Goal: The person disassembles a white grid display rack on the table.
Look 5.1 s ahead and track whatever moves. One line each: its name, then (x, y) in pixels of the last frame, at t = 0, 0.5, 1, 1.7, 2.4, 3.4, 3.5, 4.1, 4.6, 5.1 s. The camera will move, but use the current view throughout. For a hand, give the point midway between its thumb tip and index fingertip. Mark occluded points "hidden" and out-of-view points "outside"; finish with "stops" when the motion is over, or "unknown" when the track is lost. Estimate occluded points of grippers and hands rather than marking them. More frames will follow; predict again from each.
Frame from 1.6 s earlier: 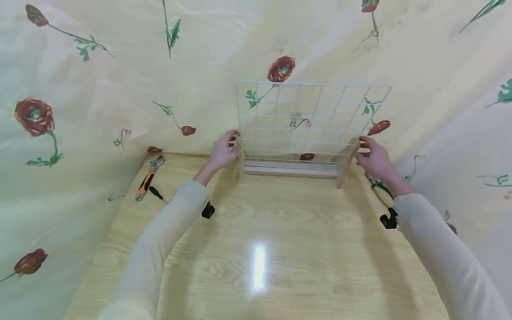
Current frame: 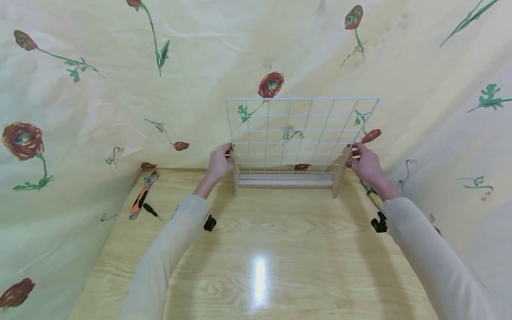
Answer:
white wire grid panel: (294, 143) (294, 145) (293, 148) (293, 151) (291, 154) (289, 160) (289, 160) (287, 162) (285, 164) (282, 166)
wooden rack base stand: (286, 181) (285, 184) (284, 187) (284, 189) (283, 192) (282, 198) (282, 198) (281, 201) (280, 202) (278, 204)
left hand: (241, 152) (240, 155) (239, 158) (239, 162) (237, 167) (234, 174) (233, 175) (231, 181) (230, 184) (228, 186)
right hand: (357, 153) (357, 154) (358, 156) (358, 158) (357, 159) (356, 162) (356, 162) (353, 162) stops

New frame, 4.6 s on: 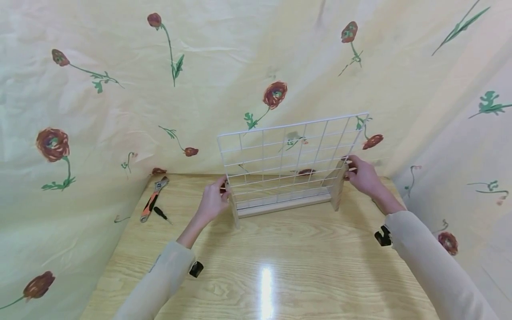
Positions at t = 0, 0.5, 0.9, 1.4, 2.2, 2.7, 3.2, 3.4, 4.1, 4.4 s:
white wire grid panel: (290, 167) (286, 169) (286, 169) (282, 171) (280, 174) (278, 176) (277, 178) (275, 178) (271, 181) (270, 182)
wooden rack base stand: (285, 204) (283, 205) (282, 207) (279, 209) (278, 212) (276, 214) (275, 215) (274, 217) (271, 219) (270, 219)
left hand: (238, 186) (236, 188) (234, 190) (231, 193) (228, 197) (225, 199) (224, 202) (222, 203) (218, 206) (217, 207)
right hand: (353, 166) (352, 167) (351, 169) (349, 171) (347, 172) (344, 173) (342, 174) (341, 175) (337, 176) (337, 176)

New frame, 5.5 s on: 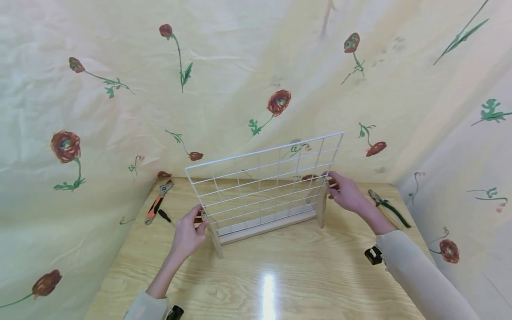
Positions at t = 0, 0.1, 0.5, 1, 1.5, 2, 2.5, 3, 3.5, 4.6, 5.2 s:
white wire grid panel: (267, 189) (267, 189) (265, 191) (263, 192) (260, 193) (256, 195) (256, 195) (256, 193) (256, 193) (254, 181) (254, 169)
wooden rack base stand: (268, 226) (268, 226) (267, 227) (265, 228) (262, 230) (259, 231) stops
left hand: (214, 216) (213, 216) (212, 218) (210, 220) (207, 223) (203, 225) stops
right hand: (333, 184) (332, 184) (330, 184) (329, 184) (326, 184) (323, 182) (282, 201) (264, 193) (264, 190) (265, 178) (264, 169)

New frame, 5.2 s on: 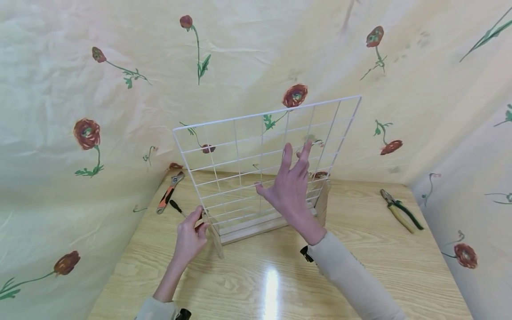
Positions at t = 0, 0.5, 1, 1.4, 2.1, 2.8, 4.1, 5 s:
white wire grid panel: (268, 164) (270, 154) (278, 143) (295, 129) (339, 177) (352, 196) (344, 201) (340, 199)
left hand: (214, 214) (215, 214) (213, 215) (217, 216) (219, 219) (220, 219) (218, 223) (214, 227)
right hand: (278, 164) (281, 155) (290, 147) (307, 141) (345, 179) (359, 195) (352, 200) (349, 198)

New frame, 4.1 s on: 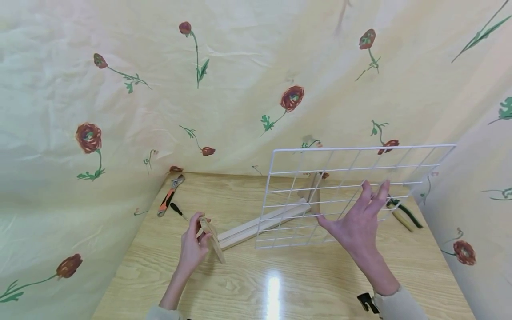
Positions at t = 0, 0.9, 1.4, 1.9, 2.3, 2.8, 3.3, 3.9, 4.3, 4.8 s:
white wire grid panel: (342, 199) (337, 197) (337, 197) (337, 197) (335, 198) (332, 199) stops
wooden rack base stand: (266, 224) (260, 220) (258, 220) (256, 219) (254, 219) (252, 219) (251, 218) (249, 218) stops
left hand: (218, 224) (215, 228) (213, 230) (212, 233) (212, 234) (212, 235) (212, 235) (211, 237) stops
right hand: (349, 198) (346, 197) (346, 196) (345, 197) (342, 197) stops

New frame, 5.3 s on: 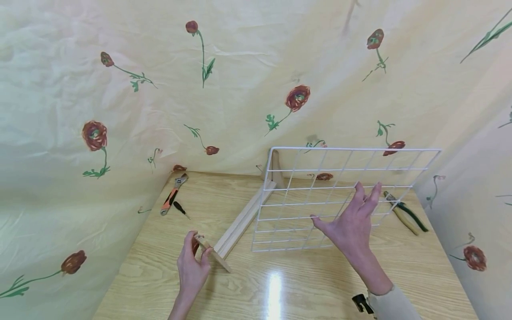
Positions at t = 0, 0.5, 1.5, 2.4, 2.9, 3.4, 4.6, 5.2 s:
wooden rack base stand: (247, 217) (245, 216) (240, 215) (237, 214) (234, 213) (232, 212) stops

